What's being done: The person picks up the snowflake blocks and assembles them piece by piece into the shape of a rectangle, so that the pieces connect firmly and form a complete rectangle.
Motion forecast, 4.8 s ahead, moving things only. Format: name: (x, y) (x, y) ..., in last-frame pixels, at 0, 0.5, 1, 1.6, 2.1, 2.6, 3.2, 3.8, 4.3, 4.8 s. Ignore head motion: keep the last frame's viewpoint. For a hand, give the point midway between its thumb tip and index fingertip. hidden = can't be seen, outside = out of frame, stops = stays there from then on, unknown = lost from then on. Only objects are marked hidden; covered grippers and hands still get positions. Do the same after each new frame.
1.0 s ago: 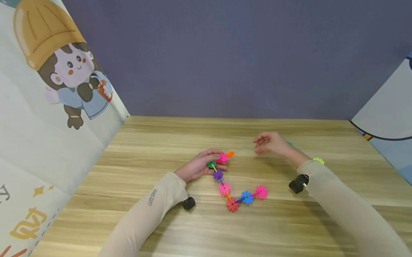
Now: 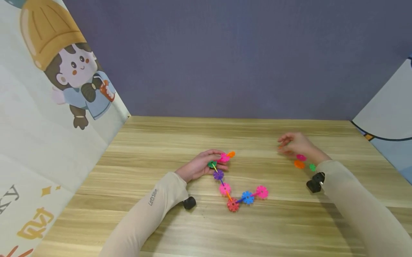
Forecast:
light orange snowflake block: hidden (282, 149) (282, 148) (269, 152) (253, 154) (240, 154) (237, 154) (235, 155) stops
right hand: (281, 147) (284, 151) (285, 151) (272, 149) (256, 151) (244, 151) (241, 151) (239, 153) stops

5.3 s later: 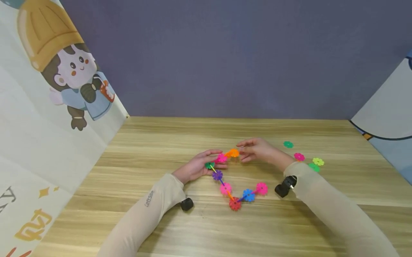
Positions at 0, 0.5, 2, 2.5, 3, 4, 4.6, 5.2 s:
multicolored snowflake block assembly: (218, 176) (217, 176) (213, 189) (212, 197) (222, 189) (232, 174) (235, 175) (236, 177)
light orange snowflake block: (234, 153) (233, 152) (221, 158) (220, 164) (219, 154) (222, 145) (225, 146) (225, 148)
teal green snowflake block: (288, 144) hidden (287, 144) (287, 153) (277, 151) (252, 141) (240, 145) (235, 147)
left hand: (222, 155) (221, 154) (218, 163) (219, 167) (221, 159) (225, 145) (226, 146) (227, 148)
right hand: (242, 148) (272, 140) (289, 145) (289, 156) (280, 150) (255, 143) (244, 147) (239, 150)

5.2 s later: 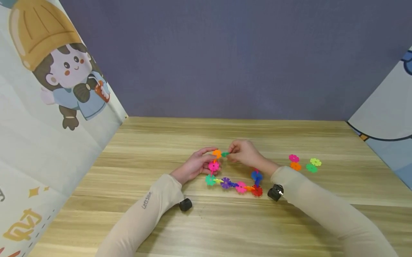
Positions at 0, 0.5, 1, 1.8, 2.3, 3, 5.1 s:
multicolored snowflake block assembly: (226, 183) (224, 188) (224, 189) (221, 192) (219, 191) (222, 189) (221, 192)
light orange snowflake block: (217, 153) (215, 158) (215, 160) (212, 161) (211, 161) (210, 157) (208, 158)
teal green snowflake block: (225, 154) (222, 160) (222, 161) (218, 163) (217, 162) (219, 158) (216, 161)
pink snowflake block: (294, 158) (294, 158) (294, 158) (294, 158) (294, 158) hidden (285, 160)
left hand: (219, 154) (216, 159) (217, 160) (214, 163) (212, 163) (213, 159) (215, 158)
right hand: (230, 156) (227, 164) (226, 165) (223, 167) (221, 165) (239, 150) (291, 162)

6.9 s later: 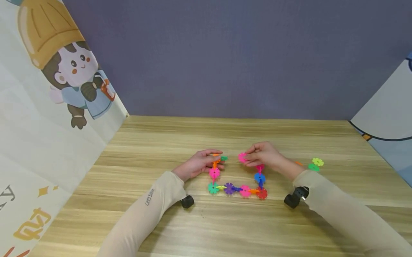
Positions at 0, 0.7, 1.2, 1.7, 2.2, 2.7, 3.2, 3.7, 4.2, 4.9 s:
multicolored snowflake block assembly: (230, 188) (229, 193) (226, 203) (227, 202) (228, 202) (226, 206) (225, 206) (227, 202) (229, 193) (229, 193)
light orange snowflake block: (216, 155) (216, 159) (214, 166) (216, 167) hidden hidden hidden hidden hidden hidden
teal green snowflake block: (224, 158) (223, 163) (221, 171) (222, 171) (221, 170) (218, 172) (216, 172) (216, 169) (218, 164) (218, 163)
pink snowflake block: (243, 158) (231, 164) (229, 172) (229, 172) (227, 171) (224, 172) (222, 172) (223, 169) (225, 163) (225, 162)
left hand: (223, 156) (222, 160) (221, 167) (221, 164) (223, 165) (221, 167) (220, 167) (221, 164) (223, 158) (223, 158)
right hand: (248, 157) (237, 163) (234, 170) (233, 171) (231, 170) (249, 164) (279, 163) (292, 165) (299, 164) (299, 169)

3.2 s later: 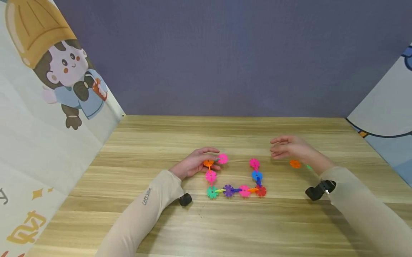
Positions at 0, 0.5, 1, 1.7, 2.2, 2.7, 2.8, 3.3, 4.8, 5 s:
multicolored snowflake block assembly: (229, 191) (229, 187) (231, 179) stops
pink snowflake block: (223, 159) (223, 157) (224, 151) (224, 150) (225, 151) stops
orange snowflake block: (295, 164) (295, 164) (291, 149) (290, 147) (281, 145) (267, 141) (264, 141) (248, 143) (235, 150) (235, 150)
left hand: (220, 155) (221, 152) (222, 147) (222, 147) (222, 148) (223, 148) stops
right hand: (274, 146) (286, 147) (292, 146) (292, 150) (284, 146) (270, 142) (266, 141) (250, 144) (238, 153) (237, 153)

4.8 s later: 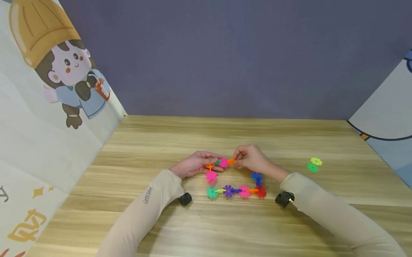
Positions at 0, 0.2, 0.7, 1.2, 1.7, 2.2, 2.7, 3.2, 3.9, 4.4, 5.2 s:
orange snowflake block: (232, 162) (231, 162) (230, 162) (229, 162) (229, 159) (229, 157) (229, 157) (229, 158) (228, 158) (228, 156) (225, 155)
light green snowflake block: (313, 167) (313, 167) (313, 167) (313, 167) (313, 167) (313, 167) (313, 167) (313, 167) (307, 155) (309, 151) (297, 152)
right hand: (236, 164) (235, 164) (235, 165) (234, 164) (233, 161) (249, 149) (274, 144) (291, 150) (308, 158) (308, 160) (298, 159)

